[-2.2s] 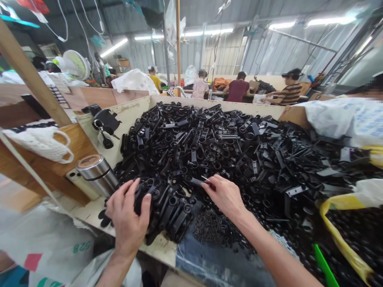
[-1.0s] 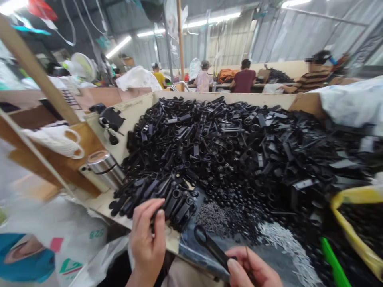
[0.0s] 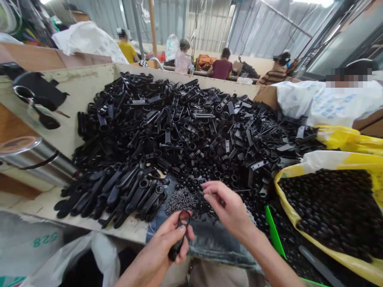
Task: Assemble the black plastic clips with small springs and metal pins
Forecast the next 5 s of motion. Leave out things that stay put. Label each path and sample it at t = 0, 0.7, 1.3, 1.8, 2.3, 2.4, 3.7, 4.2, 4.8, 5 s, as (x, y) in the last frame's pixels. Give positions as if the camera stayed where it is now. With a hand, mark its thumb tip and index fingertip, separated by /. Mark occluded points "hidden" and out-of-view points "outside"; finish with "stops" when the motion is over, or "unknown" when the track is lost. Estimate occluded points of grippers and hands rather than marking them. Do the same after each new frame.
black plastic clip lever with ring end: (179, 235) (187, 262) (193, 257) (192, 266) (193, 261) (194, 259) (173, 242) (173, 220) (180, 226) (173, 225)
thin metal pick tool with dark handle: (205, 194) (209, 224) (216, 271) (226, 269) hidden hidden (215, 253) (226, 245) (195, 222) (195, 224)
left hand: (190, 224)/(191, 217) (199, 258)/(202, 240) (191, 272)/(195, 285) (200, 265)/(205, 258) (190, 260)/(201, 248) (190, 261)/(201, 246) (178, 246)/(180, 239) (171, 224)/(172, 229) (177, 229)/(178, 235) (176, 228)/(171, 239)
right hand: (207, 194)/(203, 195) (206, 251)/(191, 241) (206, 260)/(199, 247) (203, 281)/(198, 247) (195, 249)/(189, 236) (197, 247)/(191, 235) (197, 251)/(192, 233) (207, 238)/(205, 236) (178, 231)/(182, 232) (177, 230)/(181, 230)

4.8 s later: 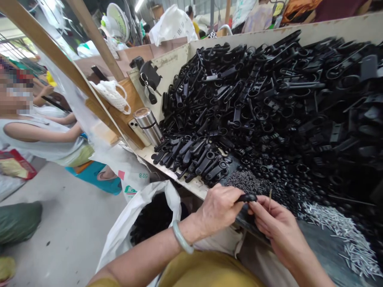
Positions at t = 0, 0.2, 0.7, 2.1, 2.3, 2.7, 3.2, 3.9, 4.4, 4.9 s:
black plastic clip lever with ring end: (245, 199) (238, 196) (235, 195) (238, 196) (240, 204) (228, 197) (238, 199) (244, 199) (248, 204) (253, 215)
thin metal pick tool with dark handle: (270, 201) (268, 203) hidden (277, 213) (282, 220) (282, 214) (282, 208) (294, 216) (299, 231) (301, 239)
left hand: (243, 200)/(242, 205) (241, 199)/(235, 206) (240, 198)/(239, 205) (252, 199)/(245, 206) (252, 207)/(245, 216) (250, 204)/(238, 212) (260, 199)/(248, 206) (267, 202)/(255, 215) (273, 209)/(260, 220) (275, 216)/(262, 219)
right hand: (250, 200)/(248, 205) (247, 199)/(245, 203) (251, 202)/(241, 202) (259, 202)/(256, 210) (259, 210)/(257, 218) (268, 206)/(259, 204) (283, 205)/(273, 206) (272, 207)/(262, 210) (271, 215)/(263, 215) (276, 225)/(270, 222)

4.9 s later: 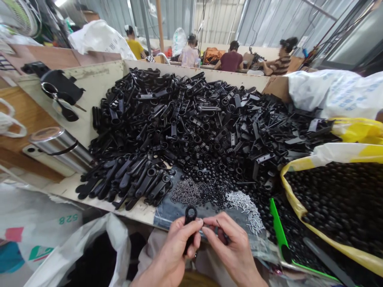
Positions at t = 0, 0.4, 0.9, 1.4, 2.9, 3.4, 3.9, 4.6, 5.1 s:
black plastic clip lever with ring end: (190, 225) (194, 229) (193, 223) (190, 221) (187, 218) (186, 217) (185, 216) (186, 204) (190, 206)
thin metal pick tool with dark handle: (221, 231) (225, 227) (216, 230) hidden hidden (211, 244) (247, 177) hidden hidden
left hand: (203, 219)/(198, 225) (203, 239)/(205, 224) (197, 235)/(193, 213) (191, 227)/(192, 216) (191, 221)/(193, 221) unknown
right hand: (206, 227)/(202, 226) (208, 223)/(204, 221) (201, 224)/(198, 224) (202, 233)/(193, 227) (204, 232)/(195, 236) (217, 247)/(210, 255) (255, 177)/(254, 182) (196, 220)/(194, 217) (199, 223)/(195, 219)

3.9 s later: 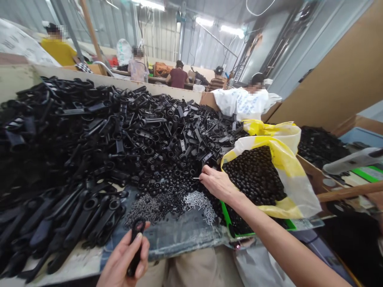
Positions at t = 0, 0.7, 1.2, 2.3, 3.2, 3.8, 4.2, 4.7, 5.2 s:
black plastic clip lever with ring end: (136, 246) (136, 230) (142, 230) (153, 237) (156, 238) (158, 243) (163, 251) (165, 254) (106, 230)
thin metal pick tool with dark handle: (197, 179) hidden hidden (170, 229) (171, 234) (173, 243) (178, 248) (180, 254) (154, 225)
left hand: (145, 232)/(146, 225) (142, 227)/(146, 217) (146, 230)/(149, 219) (155, 243)/(161, 229) (157, 250)/(155, 236) (160, 257)/(167, 241) (161, 263)/(168, 239) (161, 271)/(170, 244) (98, 250)/(104, 228)
right hand: (203, 177)/(203, 181) (147, 244)/(147, 241) (150, 246)/(147, 243) (154, 235)/(154, 234) (153, 242)/(157, 245) (153, 248)/(154, 254) (155, 261)/(154, 250) (155, 261)/(154, 258) (134, 240)/(135, 234)

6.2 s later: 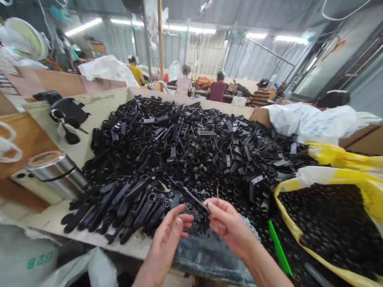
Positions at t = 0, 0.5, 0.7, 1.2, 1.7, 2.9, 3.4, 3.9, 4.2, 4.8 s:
black plastic clip lever with ring end: (195, 200) (187, 237) (187, 241) (186, 245) (188, 264) (197, 254) (203, 267) (204, 272) outside (198, 274)
thin metal pick tool with dark handle: (218, 196) (235, 214) (227, 187) (222, 183) (223, 185) (228, 258) (231, 267) (225, 280) outside (225, 268)
small round black plastic cap: hidden hidden hidden hidden hidden (211, 254) (213, 264) hidden hidden hidden
left hand: (179, 216)/(182, 208) (199, 223)/(194, 219) (202, 226)/(195, 224) (190, 225)/(197, 221) (198, 242)/(201, 238) (215, 258)/(207, 241) (220, 276)/(217, 256) (211, 278)/(209, 257) outside/(218, 280) (210, 286)/(198, 261)
right hand: (205, 203)/(199, 210) (227, 212)/(223, 214) (225, 190)/(222, 192) (222, 191)/(221, 185) (222, 191)/(221, 186) (217, 253)/(213, 252) (218, 260)/(210, 257) (222, 272)/(208, 268) outside/(209, 262) (209, 261)/(199, 255)

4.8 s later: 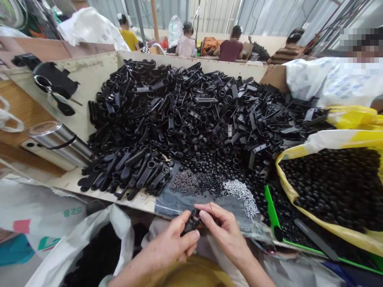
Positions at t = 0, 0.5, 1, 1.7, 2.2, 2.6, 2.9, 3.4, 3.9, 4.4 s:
black plastic clip lever with ring end: (191, 222) (180, 216) (180, 193) (180, 201) (181, 204) (183, 207) (184, 207) (185, 208) (190, 214) (193, 219)
thin metal pick tool with dark handle: (215, 218) (219, 224) (228, 209) (217, 202) (213, 208) (215, 212) (216, 214) (217, 217) (221, 218) (223, 218)
left hand: (201, 229)/(194, 214) (188, 219)/(186, 212) (179, 196)/(180, 195) (194, 200)/(190, 207) (197, 203)/(192, 211) (198, 205)/(193, 213) (200, 206)/(194, 214) (201, 208)/(194, 214) (203, 210)/(194, 215) (204, 228)/(202, 220)
right hand: (201, 212)/(193, 208) (202, 221)/(197, 207) (220, 204)/(215, 207) (204, 198)/(202, 201) (197, 207)/(196, 209) (199, 210)/(197, 212) (200, 211)/(198, 213) (200, 212)/(198, 216) (205, 214)/(202, 214) (207, 214)/(204, 214)

